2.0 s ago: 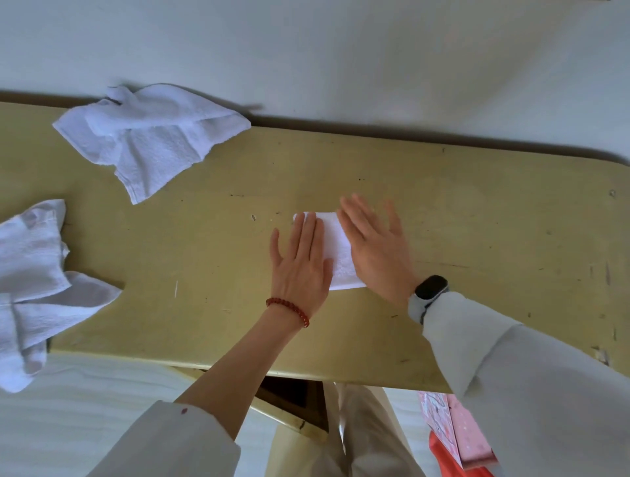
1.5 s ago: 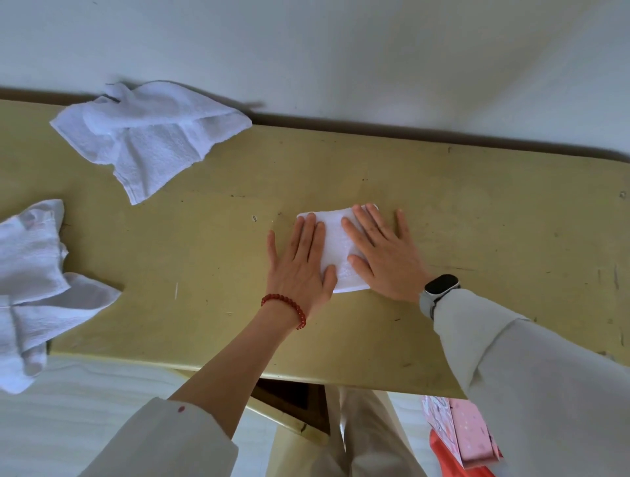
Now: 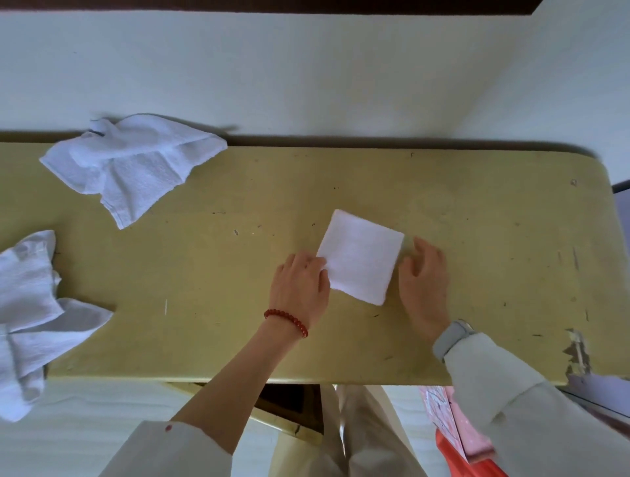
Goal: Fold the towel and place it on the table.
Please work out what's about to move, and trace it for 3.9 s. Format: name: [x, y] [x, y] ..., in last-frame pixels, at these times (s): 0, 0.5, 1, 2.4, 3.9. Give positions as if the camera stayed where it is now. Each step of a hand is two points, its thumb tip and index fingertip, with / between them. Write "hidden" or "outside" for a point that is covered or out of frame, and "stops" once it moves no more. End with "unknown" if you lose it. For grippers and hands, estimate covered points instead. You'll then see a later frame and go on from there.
left hand: [321, 267]/[324, 261] [325, 287]/[325, 275] [314, 262]/[313, 253] unknown
right hand: [408, 256]/[414, 237] [385, 255]/[382, 269] [364, 243]/[364, 243] unknown

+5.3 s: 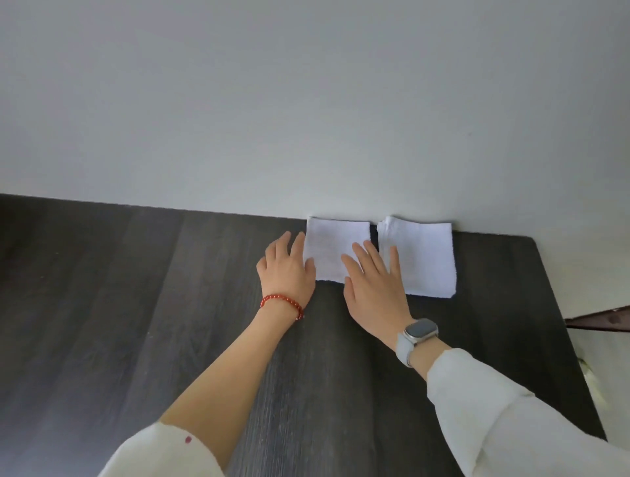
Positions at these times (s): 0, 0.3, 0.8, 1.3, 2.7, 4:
left hand: [309, 255]/[299, 230] [305, 379]/[301, 349] outside unknown
right hand: [342, 281]/[343, 256] [389, 394]/[382, 361] outside unknown

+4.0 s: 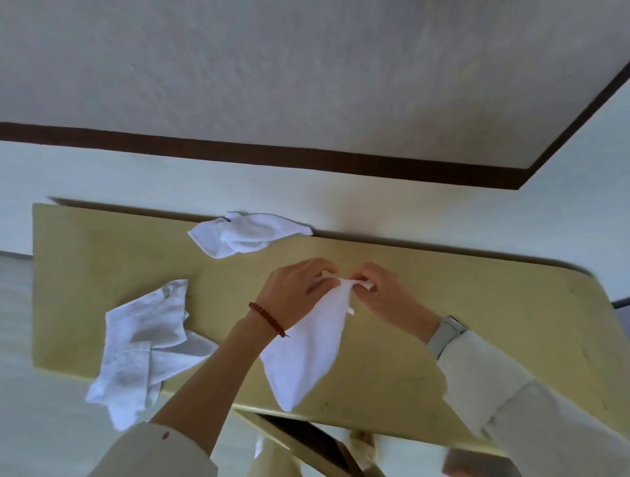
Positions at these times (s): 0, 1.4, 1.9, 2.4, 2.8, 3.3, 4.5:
small white towel with tag: [307, 342] [376, 352] [374, 353] [375, 352] [374, 350] [376, 352] [356, 346]
left hand: [335, 274]/[334, 269] [326, 321]/[326, 317] [326, 305]/[327, 302] [328, 304]/[329, 303] [359, 334]/[363, 323] [363, 342]/[358, 321] [354, 350]/[346, 325]
right hand: [352, 284]/[349, 283] [444, 339]/[438, 336] [441, 325]/[434, 320] [440, 322]/[435, 318] [396, 341]/[391, 323] [412, 346]/[410, 329] [390, 343]/[395, 348]

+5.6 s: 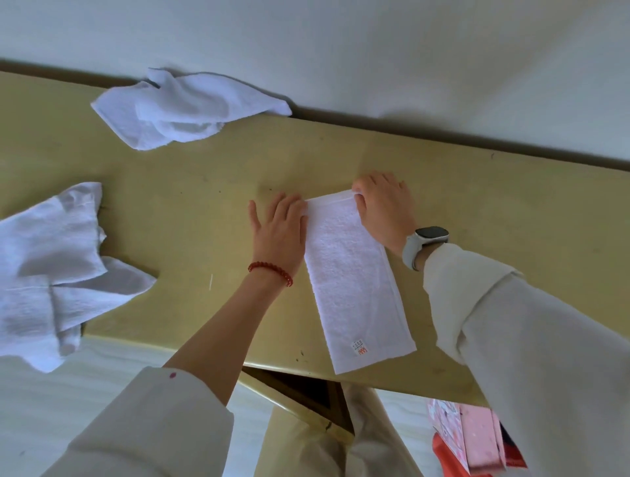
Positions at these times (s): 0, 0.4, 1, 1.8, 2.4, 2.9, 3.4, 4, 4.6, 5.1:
small white towel with tag: [352, 281] [351, 280] [352, 284] [351, 281] [344, 223] [345, 247] stops
left hand: [301, 215]/[301, 207] [301, 202]/[302, 203] [303, 196]/[299, 193] [311, 208]/[300, 207] [309, 159]/[313, 160] [323, 278]/[321, 280] [322, 288]/[322, 292] [310, 263]/[311, 256] [309, 222]/[303, 208] [296, 238]/[302, 216]
right hand: [361, 189]/[359, 187] [367, 186]/[363, 195] [367, 193]/[368, 195] [369, 189]/[374, 191] [380, 156]/[379, 156] [386, 265]/[383, 266] [389, 280]/[388, 282] [356, 262]/[347, 242] [336, 267]/[329, 233] [340, 258]/[337, 229]

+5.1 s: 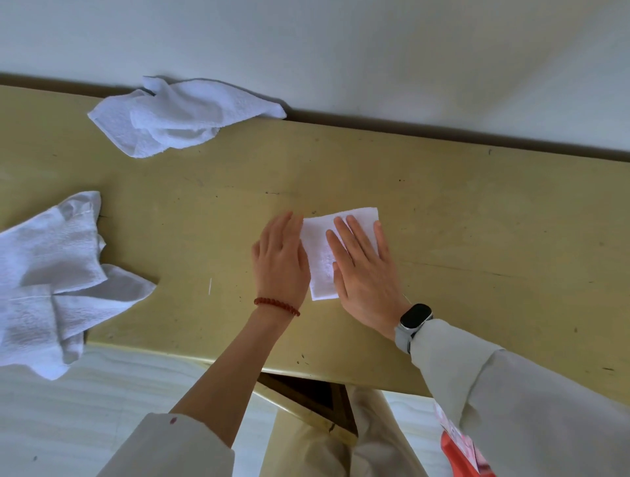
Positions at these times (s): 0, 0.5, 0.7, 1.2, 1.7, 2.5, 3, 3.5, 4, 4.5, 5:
small white towel with tag: [340, 253] [338, 253] [340, 253] [346, 278] [346, 288] [358, 299] [357, 297] [356, 293] [357, 291] [349, 284] [352, 284]
left hand: [293, 242]/[299, 219] [326, 265]/[306, 229] [323, 268]/[311, 230] [350, 303]/[352, 308] [348, 241]/[353, 242] [337, 259]/[334, 258] [333, 248]/[335, 257] [330, 248]/[336, 253] [342, 294]/[338, 261] [333, 293]/[327, 263] [331, 292]/[327, 261]
right hand: [338, 260]/[334, 231] [335, 254]/[331, 224] [356, 264]/[346, 243] [408, 246]/[397, 242] [376, 258]/[378, 261] [374, 262]/[372, 260] [376, 251]/[373, 259] [365, 294]/[358, 268] [364, 305]/[359, 274] [393, 290]/[393, 287] [378, 268]/[389, 284]

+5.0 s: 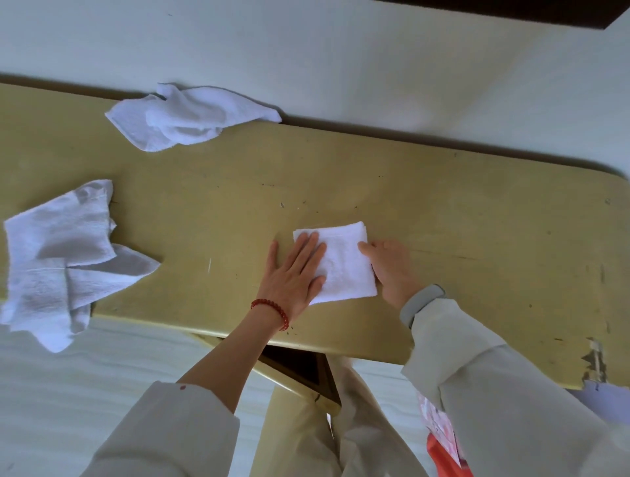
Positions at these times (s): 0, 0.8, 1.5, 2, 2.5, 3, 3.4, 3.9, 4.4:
small white towel with tag: [337, 263] outside hidden hidden hidden hidden hidden hidden hidden
left hand: [318, 268]/[315, 244] outside/[22, 443] unknown
right hand: [360, 248]/[369, 260] outside unknown

